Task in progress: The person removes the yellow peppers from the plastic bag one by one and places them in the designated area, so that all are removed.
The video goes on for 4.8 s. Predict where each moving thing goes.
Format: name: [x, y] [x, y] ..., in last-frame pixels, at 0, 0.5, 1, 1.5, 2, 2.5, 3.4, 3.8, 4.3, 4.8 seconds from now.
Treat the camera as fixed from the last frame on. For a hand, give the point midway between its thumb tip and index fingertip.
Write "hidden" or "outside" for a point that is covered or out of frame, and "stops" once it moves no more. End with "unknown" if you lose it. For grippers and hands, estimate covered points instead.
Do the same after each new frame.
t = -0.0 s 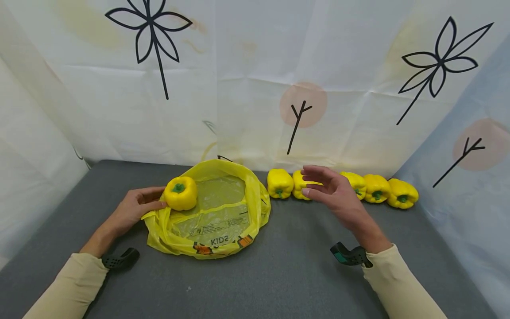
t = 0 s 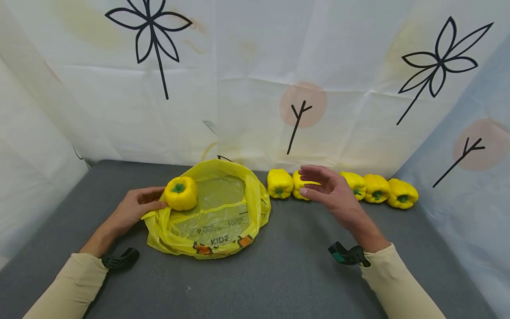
right hand: [300, 180] [267, 182] [239, 176] [217, 176] [198, 177] [190, 180] [180, 192] [180, 193] [184, 196] [185, 198]

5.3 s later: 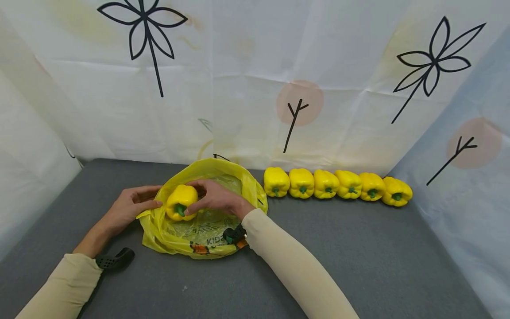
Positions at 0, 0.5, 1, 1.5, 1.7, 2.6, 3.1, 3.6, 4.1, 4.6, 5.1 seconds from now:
yellow bell pepper: [182, 202] [181, 199] [195, 185] [224, 183] [237, 180] [260, 174] [264, 173] [261, 174] [253, 170] [249, 173] [249, 175]
yellow plastic bag: [205, 211] [205, 211] [204, 209] [204, 209] [203, 209] [194, 207] [186, 206] [181, 206] stops
left hand: [160, 195] [160, 195] [159, 195] [159, 195] [159, 195] [148, 194] [138, 193] stops
right hand: [182, 199] [182, 196] [196, 184] [225, 180] [238, 179] [263, 172] [268, 171] [265, 172] [255, 167] [250, 170] [249, 173]

